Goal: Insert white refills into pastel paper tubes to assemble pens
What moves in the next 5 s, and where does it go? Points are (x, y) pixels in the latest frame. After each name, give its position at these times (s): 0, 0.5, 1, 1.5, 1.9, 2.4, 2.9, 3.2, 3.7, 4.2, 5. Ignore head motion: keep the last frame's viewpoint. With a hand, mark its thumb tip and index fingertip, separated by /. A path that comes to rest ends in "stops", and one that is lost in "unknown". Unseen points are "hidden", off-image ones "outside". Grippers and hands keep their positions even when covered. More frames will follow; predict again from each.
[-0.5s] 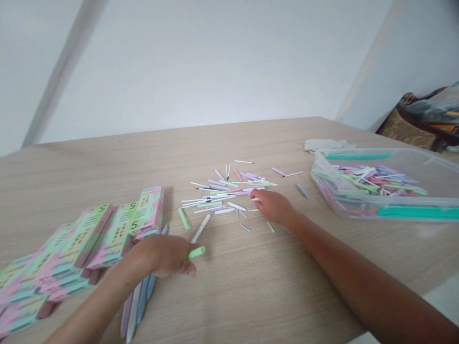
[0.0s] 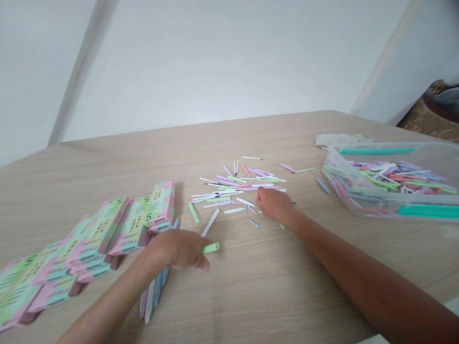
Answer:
right hand: (259, 197)/(261, 199) (241, 233)/(242, 232) (237, 220)/(239, 220) (255, 199)/(258, 197) (233, 193)/(233, 193) (242, 201)/(239, 200) (263, 193)/(263, 193) (271, 186)/(272, 186) (256, 189)/(257, 191) (253, 192)/(254, 194) (244, 218)/(246, 224)

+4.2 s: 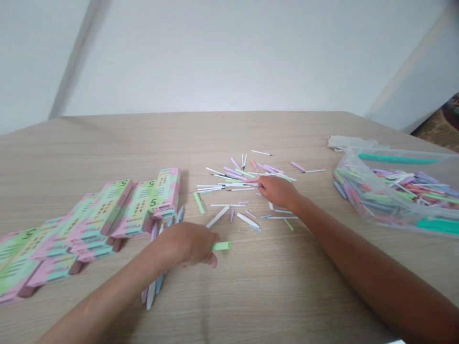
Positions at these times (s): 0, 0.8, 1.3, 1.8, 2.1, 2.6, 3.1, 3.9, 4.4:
right hand: (262, 187)/(262, 190) (253, 214)/(254, 220) (249, 236)/(250, 230) (255, 234)/(251, 228) (250, 236)/(249, 231) (256, 199)/(256, 195) (240, 187)/(237, 183) (253, 175)/(252, 176) (243, 173)/(242, 173)

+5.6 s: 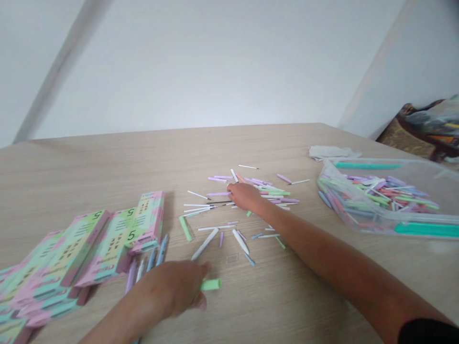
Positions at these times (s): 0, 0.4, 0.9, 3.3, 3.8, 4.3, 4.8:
clear plastic bin with teal latches: (389, 196) (389, 196) (389, 196) outside outside outside (392, 217)
right hand: (232, 193)/(232, 192) (266, 186)/(264, 186) (283, 208)/(282, 197) (349, 222)/(353, 221) (338, 210)/(335, 209) (339, 194)/(345, 193) (275, 265)/(265, 262)

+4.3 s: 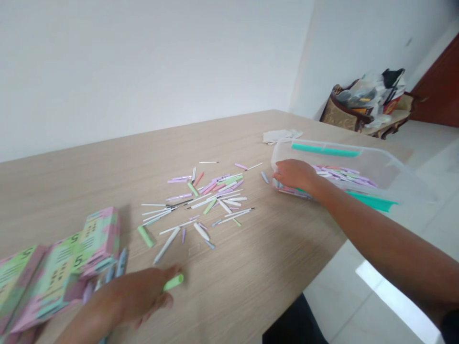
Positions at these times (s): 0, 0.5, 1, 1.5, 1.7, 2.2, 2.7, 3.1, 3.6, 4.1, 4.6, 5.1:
pastel green pen tube: (174, 282) (176, 285) (174, 288) (177, 290) (177, 289) (179, 289) stops
clear plastic bin with teal latches: (341, 176) (293, 184) stops
thin green pen clip: hidden hidden (219, 244) (204, 258) (209, 242) (206, 247) (205, 249) (204, 249) (203, 248) (202, 248) (202, 249) (205, 245)
left hand: (164, 293)/(178, 274) (163, 307)/(180, 283) (165, 307)/(180, 280) (163, 315)/(179, 287) (165, 314)/(178, 288) (166, 314)/(178, 285) (166, 313)/(178, 284) stops
right hand: (275, 172)/(281, 171) (230, 244)/(222, 245) (226, 245)/(225, 244) (212, 257)/(213, 257) (217, 241)/(218, 240) (214, 245)/(215, 246) (212, 247)/(213, 247) (210, 247)/(211, 246) (210, 246)/(211, 246) (210, 247)/(210, 246) (210, 247)/(211, 247) (212, 242)/(213, 242)

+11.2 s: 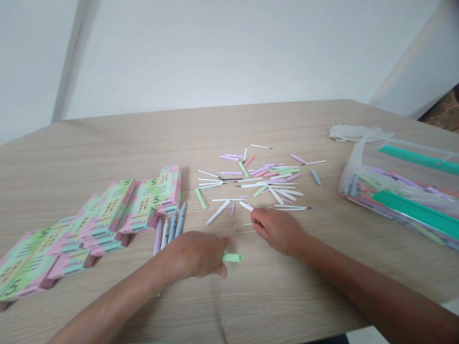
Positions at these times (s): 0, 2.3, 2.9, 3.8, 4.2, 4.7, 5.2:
pastel green pen tube: (232, 258) (231, 258) (228, 257) (228, 257) (228, 258) (228, 256) (222, 236)
thin green pen clip: (249, 225) (249, 204) (261, 197) (260, 195) (262, 196) (261, 196) (249, 219)
left hand: (222, 275)/(229, 243) (218, 274)/(229, 242) (216, 271)/(228, 242) (216, 271)/(228, 242) (216, 270)/(228, 244) (217, 267)/(227, 241) (215, 254)/(219, 237)
right hand: (257, 225)/(257, 224) (254, 210)/(245, 202) (261, 201)/(259, 202) (262, 201)/(257, 187) (263, 200)/(259, 189) (263, 202)/(257, 190) (255, 225)/(241, 214)

